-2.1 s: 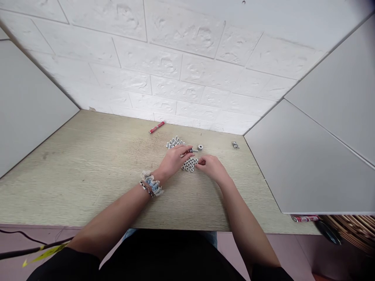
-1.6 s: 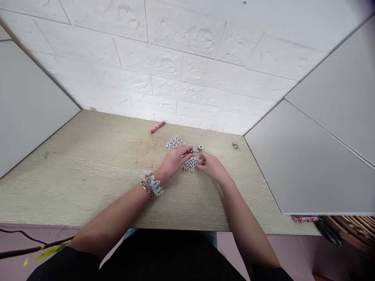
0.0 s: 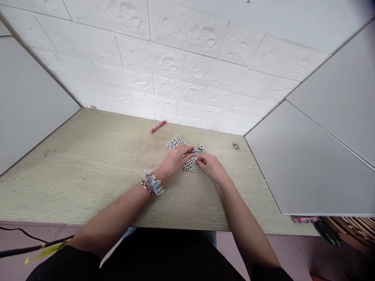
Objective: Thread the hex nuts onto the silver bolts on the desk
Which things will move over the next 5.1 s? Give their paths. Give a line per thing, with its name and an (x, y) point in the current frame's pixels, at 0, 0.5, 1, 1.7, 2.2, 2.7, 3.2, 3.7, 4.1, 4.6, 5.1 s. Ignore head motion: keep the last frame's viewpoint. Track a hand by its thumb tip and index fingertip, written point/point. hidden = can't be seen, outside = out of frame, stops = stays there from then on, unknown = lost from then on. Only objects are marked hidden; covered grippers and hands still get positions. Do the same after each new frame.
silver bolt: (193, 151) (193, 151) (194, 154) (193, 154) (189, 143) stops
flat silver washer: (193, 151) (193, 150) (197, 153) (198, 154) (209, 156) (207, 155) (208, 150) (203, 145) stops
left hand: (195, 155)/(196, 148) (195, 155)/(196, 148) (198, 158)/(200, 153) (196, 158)/(199, 152) (190, 145)/(189, 140) (191, 146)/(190, 141) stops
right hand: (200, 161)/(198, 165) (201, 154)/(197, 154) (200, 151)/(197, 156) (197, 154)/(194, 154) (210, 158)/(209, 159) (207, 157)/(207, 156) (209, 149)/(209, 147) (206, 143)/(210, 143) stops

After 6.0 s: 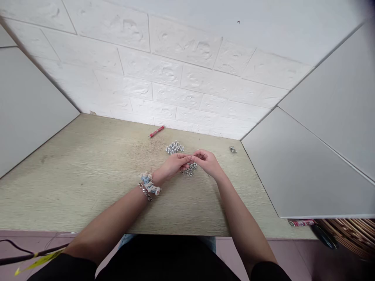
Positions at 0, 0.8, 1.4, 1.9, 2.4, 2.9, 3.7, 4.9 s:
silver bolt: (192, 157) (182, 151) (183, 152) hidden hidden hidden hidden hidden
silver bolt: (233, 151) (233, 151) (233, 151) (233, 151) (231, 151) (222, 146) (193, 161) hidden
left hand: (195, 157)/(195, 161) (203, 180)/(198, 192) (194, 157)/(185, 167) (176, 139)/(172, 148) (157, 131)/(155, 137) (188, 149)/(190, 156) (191, 159)/(194, 159) (188, 151)/(184, 163)
right hand: (193, 158)/(192, 159) (182, 152)/(183, 155) (182, 153)/(183, 158) (230, 149)/(232, 145) (231, 154)/(230, 152) (221, 148)/(219, 144) (188, 161)/(185, 158) (190, 158)/(188, 159)

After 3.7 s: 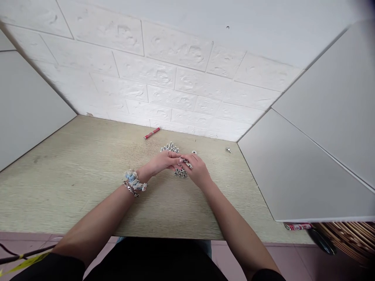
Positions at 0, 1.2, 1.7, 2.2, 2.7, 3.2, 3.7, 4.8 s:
silver bolt: (186, 162) hidden (186, 155) (185, 155) stops
silver hex nut: (188, 164) hidden hidden hidden (186, 155) stops
left hand: (184, 160)/(187, 161) (182, 152)/(178, 164) (186, 158)/(190, 156) (186, 157)/(190, 154) (187, 155)/(190, 156) (184, 155)/(187, 155) (187, 161)/(190, 157) (185, 161)/(189, 155)
right hand: (182, 162)/(179, 159) (183, 160)/(182, 160) (189, 155)/(184, 159) (188, 155)/(184, 160) (188, 155)/(185, 156) (187, 160)/(182, 156) (187, 154)/(185, 164) (185, 159)/(185, 159)

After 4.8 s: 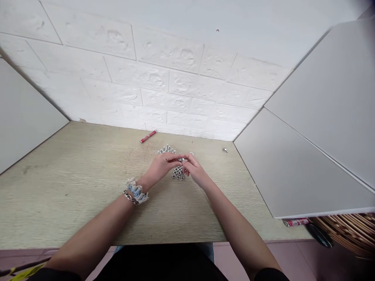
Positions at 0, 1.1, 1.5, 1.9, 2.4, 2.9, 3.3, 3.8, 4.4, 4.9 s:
right hand: (182, 162)/(183, 161) (182, 160)/(183, 160) (187, 155)/(185, 170) (186, 156)/(184, 165) (185, 158)/(186, 159) (186, 158)/(185, 162) (181, 167)/(184, 161) (184, 162)/(187, 161) (186, 156)/(186, 161) (186, 159)/(185, 161)

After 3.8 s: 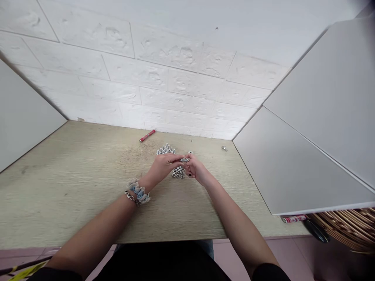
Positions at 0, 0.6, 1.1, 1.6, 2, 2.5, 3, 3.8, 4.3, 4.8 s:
right hand: (184, 160)/(186, 160) (186, 155)/(186, 160) (186, 157)/(184, 160) (184, 160)/(187, 158) (189, 151)/(191, 167) (186, 154)/(183, 162) (184, 156)/(183, 158) (189, 151)/(187, 161) (185, 155)/(186, 161) (183, 164)/(185, 154)

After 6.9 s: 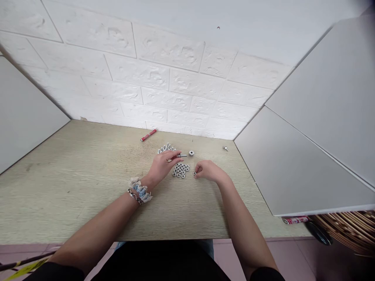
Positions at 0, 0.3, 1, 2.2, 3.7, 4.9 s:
silver hex nut: (195, 173) (191, 174) (189, 174) (188, 171) (187, 168) (189, 164)
right hand: (196, 178)/(197, 174) (192, 179)/(192, 176) (189, 177)/(191, 173) (190, 174)/(187, 177) (190, 171)/(189, 175) (192, 164)/(188, 166)

